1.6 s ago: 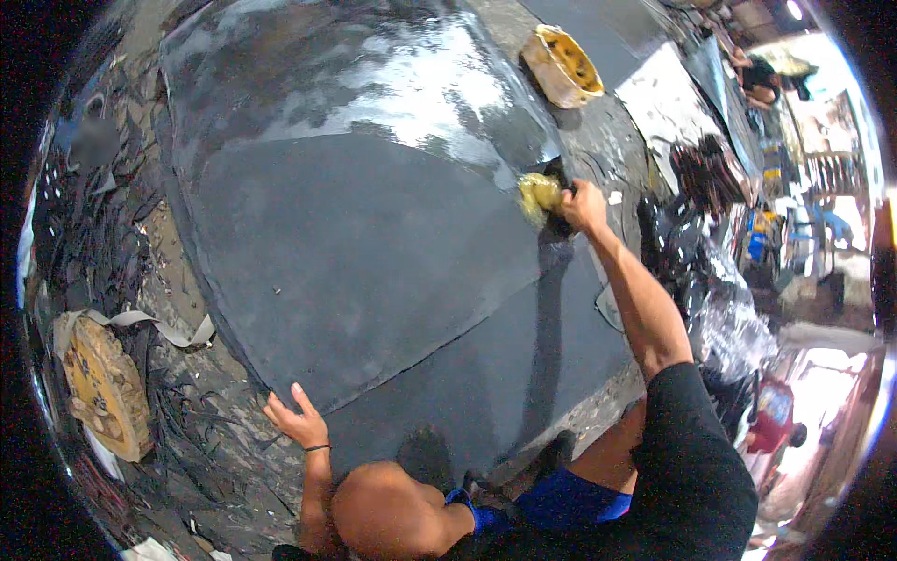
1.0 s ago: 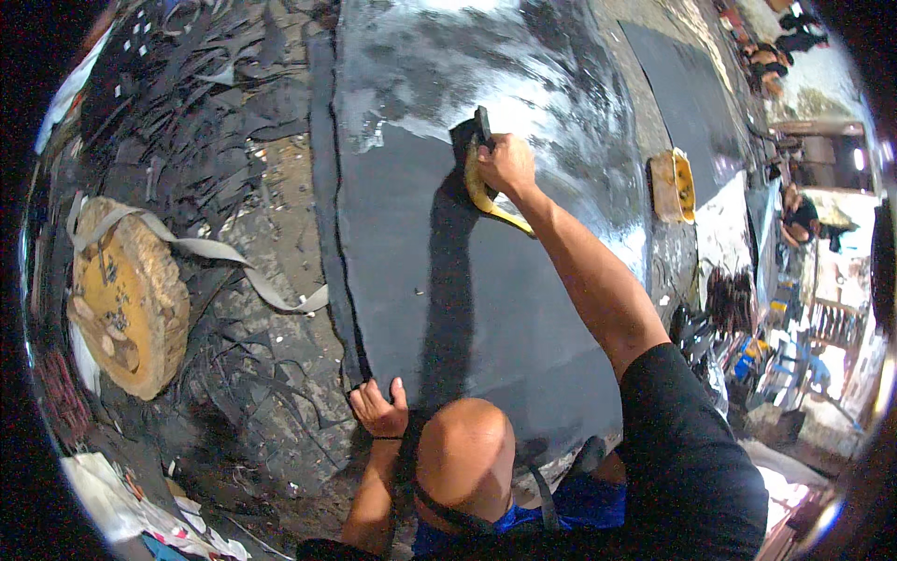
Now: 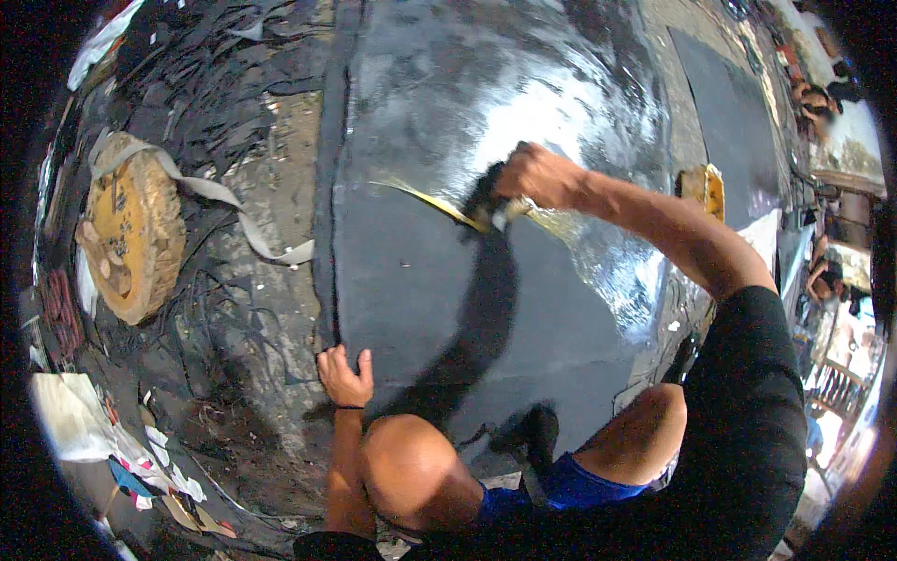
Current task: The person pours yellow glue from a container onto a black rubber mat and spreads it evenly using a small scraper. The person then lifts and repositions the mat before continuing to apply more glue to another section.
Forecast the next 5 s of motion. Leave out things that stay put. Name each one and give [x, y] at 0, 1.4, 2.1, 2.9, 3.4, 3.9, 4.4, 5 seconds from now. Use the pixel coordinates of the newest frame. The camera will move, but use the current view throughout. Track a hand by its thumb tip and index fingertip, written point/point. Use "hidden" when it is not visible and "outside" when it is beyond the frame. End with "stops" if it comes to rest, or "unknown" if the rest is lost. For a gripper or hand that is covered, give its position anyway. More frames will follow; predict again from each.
small black scraper: [495, 196] [528, 194] [345, 211] [627, 332] [659, 328] [535, 308] [553, 260] [331, 386]
glue-coated black rubber mat: [498, 168] [498, 168] [497, 171] [523, 227] [518, 218] [514, 223] [506, 217] [499, 207]
left hand: [367, 352]/[342, 346] [369, 375]/[336, 360] [380, 380]/[377, 367] [385, 372]/[378, 385] [378, 357]/[376, 374] [373, 364]/[373, 376] [383, 366]/[385, 381] [397, 362]/[398, 364]
right hand: [517, 197]/[502, 193] [518, 220]/[531, 220] [390, 237]/[369, 223] [643, 341]/[638, 326] [667, 330]/[662, 327] [550, 345]/[552, 320] [555, 280]/[563, 272] [363, 370]/[354, 366]

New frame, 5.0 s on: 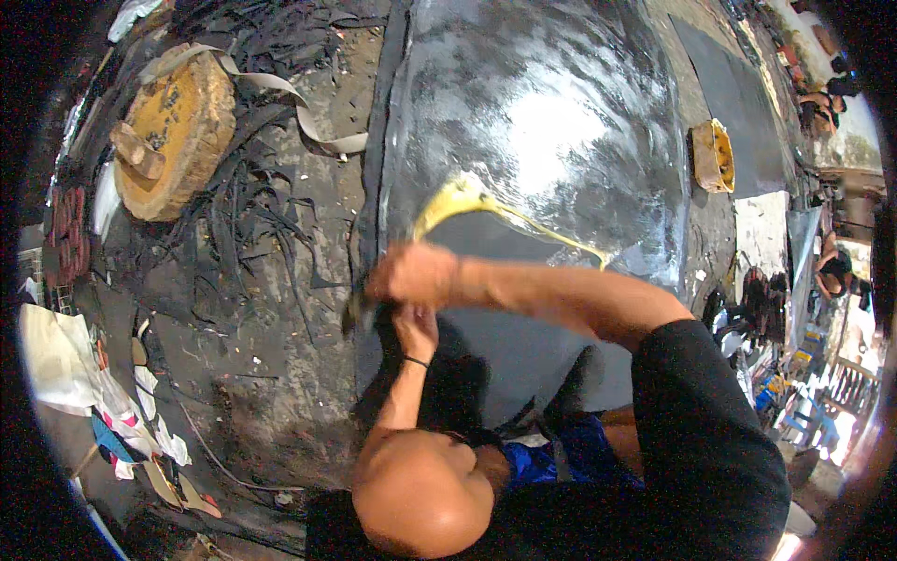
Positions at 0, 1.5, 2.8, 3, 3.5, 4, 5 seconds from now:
small black scraper: [357, 306] [472, 264] [696, 318] [649, 329] [588, 415] [716, 321] [484, 266]
glue-coated black rubber mat: [533, 140] [525, 168] [572, 184] [575, 183] [574, 177] [574, 170] [551, 195]
left hand: [430, 290]/[431, 293] [380, 341]/[382, 331] [343, 275]/[337, 266] [340, 280]/[332, 272] [336, 275]/[329, 267] [332, 276]/[327, 267] [356, 285]/[352, 278]
right hand: [396, 287]/[386, 284] [488, 269]/[469, 268] [690, 320]/[699, 313] [650, 352]/[651, 332] [594, 440]/[596, 420] [710, 322]/[710, 311] [501, 296]/[502, 267]

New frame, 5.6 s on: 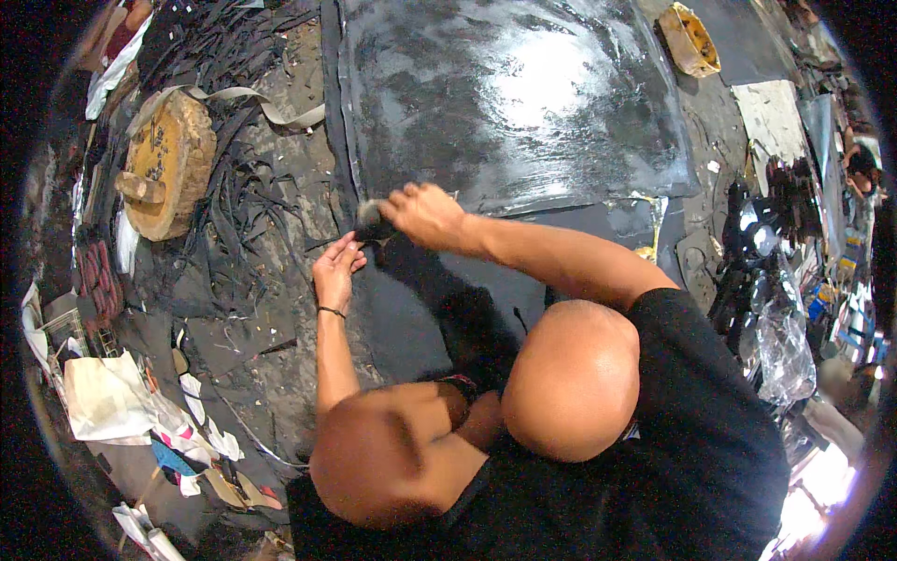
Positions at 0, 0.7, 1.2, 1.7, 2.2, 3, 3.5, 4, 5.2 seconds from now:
small black scraper: [373, 217] [664, 117] [619, 189] [704, 233] [693, 238] hidden hidden hidden hidden
glue-coated black rubber mat: [505, 91] [476, 75] [467, 92] [473, 92] [488, 81] outside hidden hidden hidden
left hand: [353, 242]/[354, 234] [349, 242]/[340, 235] [332, 242]/[329, 242] [313, 225]/[321, 221] [195, 88]/[222, 74] unknown
right hand: [403, 220]/[391, 206] [661, 134]/[660, 118] [636, 209]/[626, 189] [708, 231]/[707, 230] [716, 180]/[709, 189] unknown

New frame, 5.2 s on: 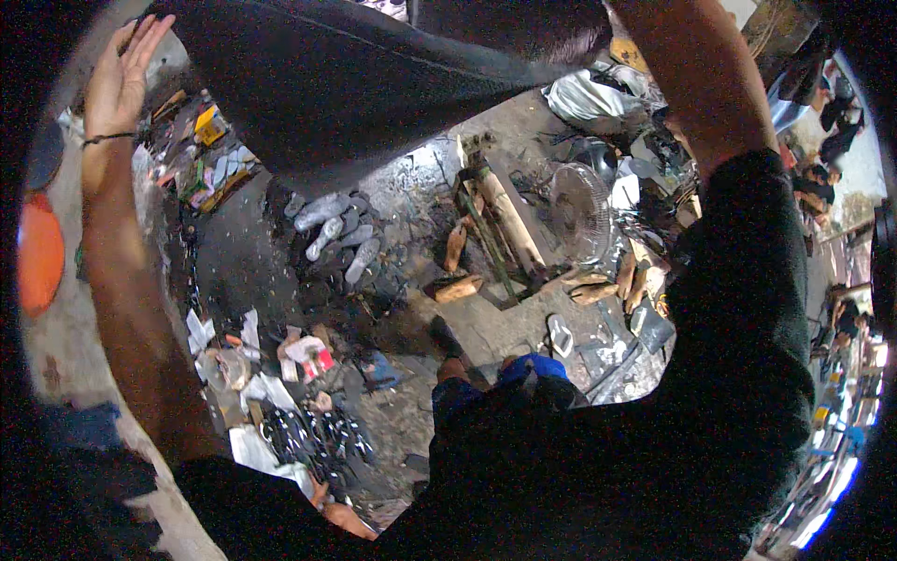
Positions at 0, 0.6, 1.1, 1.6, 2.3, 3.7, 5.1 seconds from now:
glue-coated black rubber mat: [371, 84] [404, 158] [438, 177] stops
long metal roller frame: [500, 224] [500, 224] [499, 233] [502, 225] [554, 330] [575, 354] [575, 354]
wooden shoe last: [453, 285] [453, 285] [453, 285] [453, 285] [453, 285] [443, 309] [450, 342]
wooden shoe last: [460, 293] [460, 293] [460, 293] [460, 293] [460, 293] [463, 333] [462, 364]
left hand: [146, 28]/[159, 24] [345, 233]/[337, 234] [455, 240]/[455, 240] [308, 368]/[306, 366] [345, 406]/[340, 403] [441, 332]/[433, 330] [465, 311]/[461, 310]
right hand: outside [495, 132]/[500, 133] [532, 270]/[541, 261] [538, 268]/[543, 263] [588, 398]/[594, 388] [462, 316]/[478, 314] [590, 177]/[592, 190]

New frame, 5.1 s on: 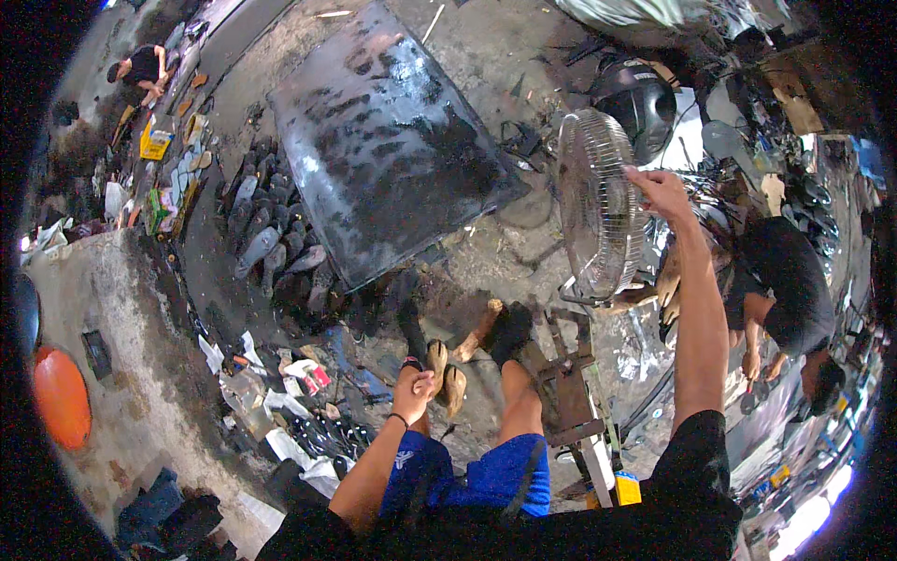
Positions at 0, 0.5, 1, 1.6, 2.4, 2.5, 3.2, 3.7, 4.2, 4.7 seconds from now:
glue-coated black rubber mat: [385, 147] [385, 147] [385, 147] [385, 147] [411, 188] [424, 172] [409, 160] [409, 160] [409, 160] hidden
metal cage floor fan: [600, 205] [614, 191] [614, 155] [627, 150] [606, 160] [606, 160] [606, 160] [606, 160] [606, 160] hidden
left hand: [432, 383]/[430, 375] [429, 387]/[429, 383] [437, 385]/[437, 382] [433, 350]/[436, 344] [381, 274]/[384, 273] [388, 270]/[391, 269] [317, 327]/[319, 329] [324, 275]/[327, 273] [588, 498]/[570, 488] [605, 518]/[602, 513]
right hand: [630, 171]/[633, 187] [634, 190]/[644, 185] [635, 141]/[647, 142] [663, 139]/[671, 145] [546, 183]/[552, 193] [558, 179]/[566, 189] [503, 345]/[504, 347] [488, 512]/[473, 501] [463, 540]/[459, 533] [455, 533]/[450, 531]

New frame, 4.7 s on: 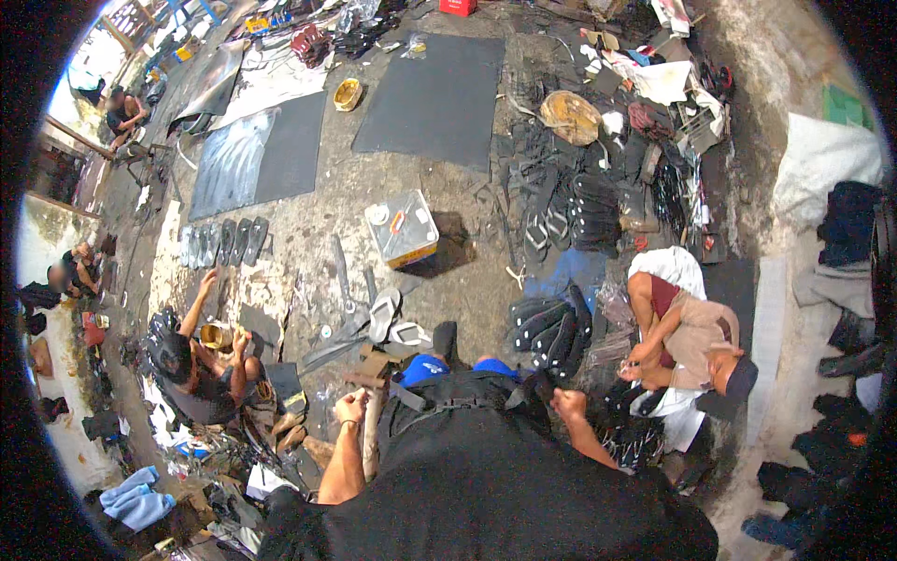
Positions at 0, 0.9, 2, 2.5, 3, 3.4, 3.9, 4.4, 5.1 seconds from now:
small black scraper: hidden [396, 10] [371, 47] [414, 19] [433, 37] [431, 36] [431, 37] [433, 29] [408, 19]
yellow-stained glue container: [348, 95] [348, 95] [335, 94] [367, 21] outside outside outside outside [392, 6]
left hand: [362, 388]/[366, 394] [371, 196]/[369, 207] [332, 117]/[333, 120] [365, 30]/[353, 19] [390, 8]/[390, 5] outside outside outside [391, 4]/[389, 2]
right hand: [554, 391]/[555, 400] [509, 84]/[509, 81] [382, 55]/[378, 54] [427, 29]/[430, 29] [444, 64]/[449, 68] [439, 63]/[441, 65] [438, 64]/[442, 67] [442, 52]/[445, 52] [415, 28]/[415, 21]

